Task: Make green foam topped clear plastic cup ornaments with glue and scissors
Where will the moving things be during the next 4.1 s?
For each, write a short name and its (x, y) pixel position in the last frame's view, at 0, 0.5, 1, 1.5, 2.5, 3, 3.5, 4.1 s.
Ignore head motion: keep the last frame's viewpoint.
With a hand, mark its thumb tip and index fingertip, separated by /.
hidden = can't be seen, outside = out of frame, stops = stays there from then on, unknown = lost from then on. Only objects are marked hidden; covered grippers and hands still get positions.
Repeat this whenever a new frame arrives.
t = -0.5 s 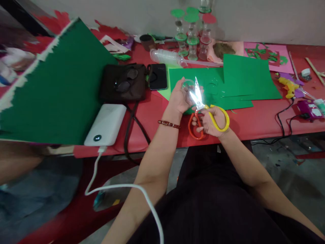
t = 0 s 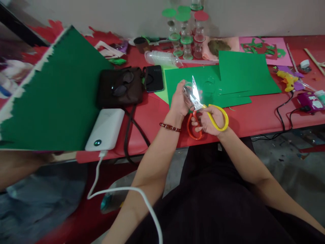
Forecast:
scissors with yellow and red handles: (201, 110) (202, 111) (204, 110) (205, 109) (203, 107) (202, 105) (199, 104) (198, 103)
right hand: (201, 110)/(194, 109) (201, 111)/(195, 110) (205, 111)/(197, 108) (205, 106)/(198, 106) (202, 106)/(196, 105) (200, 103)/(194, 103) (196, 102)/(192, 105) (188, 98)/(191, 107)

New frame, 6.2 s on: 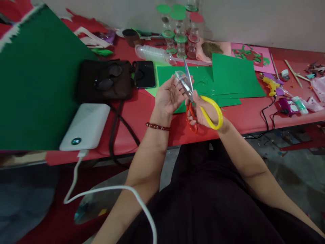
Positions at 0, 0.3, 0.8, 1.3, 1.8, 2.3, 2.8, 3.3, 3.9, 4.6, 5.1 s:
scissors with yellow and red handles: (194, 101) (195, 103) (195, 102) (203, 108) (214, 101) (219, 100) (215, 107) (211, 111) (212, 111) (212, 113) (212, 114)
small clear plastic cup: (180, 80) (179, 83) (178, 89) (172, 85) (181, 82) (187, 83) (181, 86) (180, 88) (183, 86) (181, 90) (181, 89)
left hand: (172, 75)/(185, 74) (175, 75)/(180, 77) (176, 76)/(175, 80) (162, 73)/(168, 75) (172, 71)/(183, 77) (197, 90)/(188, 77) (192, 92)/(183, 81) (190, 93)/(180, 83) (188, 91)/(183, 78) (186, 94)/(181, 83) (186, 94)/(181, 83)
right hand: (187, 86)/(188, 105) (184, 93)/(188, 106) (181, 102)/(191, 108) (199, 98)/(196, 111) (207, 107)/(214, 97) (212, 103)/(217, 94) (210, 112)/(215, 100) (208, 116)/(212, 105) (208, 117)/(213, 105) (211, 119)/(213, 106) (210, 121)/(213, 107)

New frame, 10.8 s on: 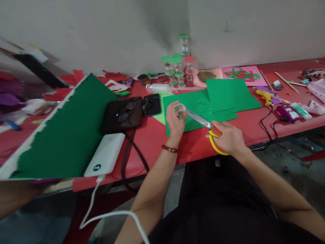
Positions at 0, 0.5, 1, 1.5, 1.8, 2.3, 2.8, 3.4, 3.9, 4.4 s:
scissors with yellow and red handles: (212, 128) (212, 129) (212, 129) (212, 128) (207, 129) (207, 125) (207, 125) (206, 128) (202, 130) (205, 129)
small clear plastic cup: (180, 111) (180, 111) (179, 111) (179, 111) (178, 111) (176, 110) (175, 110) (175, 107) stops
left hand: (186, 112)/(181, 106) (185, 112)/(179, 106) (185, 111)/(179, 106) (183, 112)/(179, 105) (181, 110)/(177, 106) (178, 110)/(175, 107) (181, 109)/(174, 105) (174, 105)/(173, 101) stops
right hand: (211, 133)/(212, 121) (211, 135)/(211, 122) (211, 135)/(211, 122) (212, 134)/(212, 121) (206, 135)/(210, 127) (204, 132)/(208, 124) (202, 132)/(206, 120) (206, 135)/(207, 122) (202, 137)/(205, 126) (206, 136)/(207, 125)

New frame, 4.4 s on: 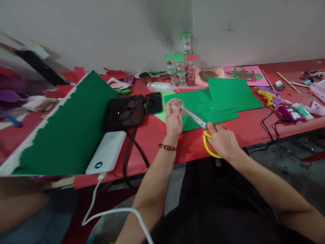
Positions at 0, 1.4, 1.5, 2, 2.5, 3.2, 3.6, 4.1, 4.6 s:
scissors with yellow and red handles: (207, 128) (211, 126) (211, 127) (212, 130) (212, 129) (211, 129) (213, 125) (212, 124) (210, 123)
right hand: (207, 136)/(208, 124) (212, 132)/(212, 120) (212, 132)/(212, 121) (212, 137)/(212, 125) (211, 135)/(212, 123) (210, 134)/(211, 122) (214, 132)/(212, 119) (213, 131)/(212, 118) (211, 129)/(210, 118)

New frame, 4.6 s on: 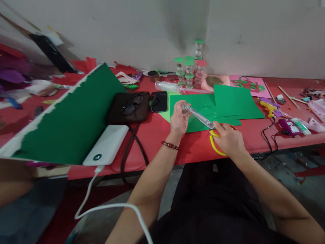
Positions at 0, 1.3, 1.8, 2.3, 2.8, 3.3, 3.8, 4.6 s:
scissors with yellow and red handles: (213, 127) (218, 124) (221, 127) (223, 127) (224, 126) (226, 128) (223, 128) (223, 128)
small clear plastic cup: (185, 108) (189, 114) (191, 119) (192, 114) (193, 118) (194, 120) (194, 116) (192, 116)
left hand: (179, 102)/(184, 103) (183, 100)/(194, 110) (191, 104)/(198, 116) (190, 107)/(199, 110) (193, 106)/(199, 115) (196, 110)/(202, 121) (193, 104)/(200, 112) (191, 106)/(199, 113)
right hand: (214, 134)/(213, 123) (219, 127)/(219, 119) (222, 130)/(221, 122) (223, 129)/(223, 120) (224, 129)/(223, 120) (227, 131)/(225, 123) (221, 132)/(223, 123) (222, 132)/(224, 123)

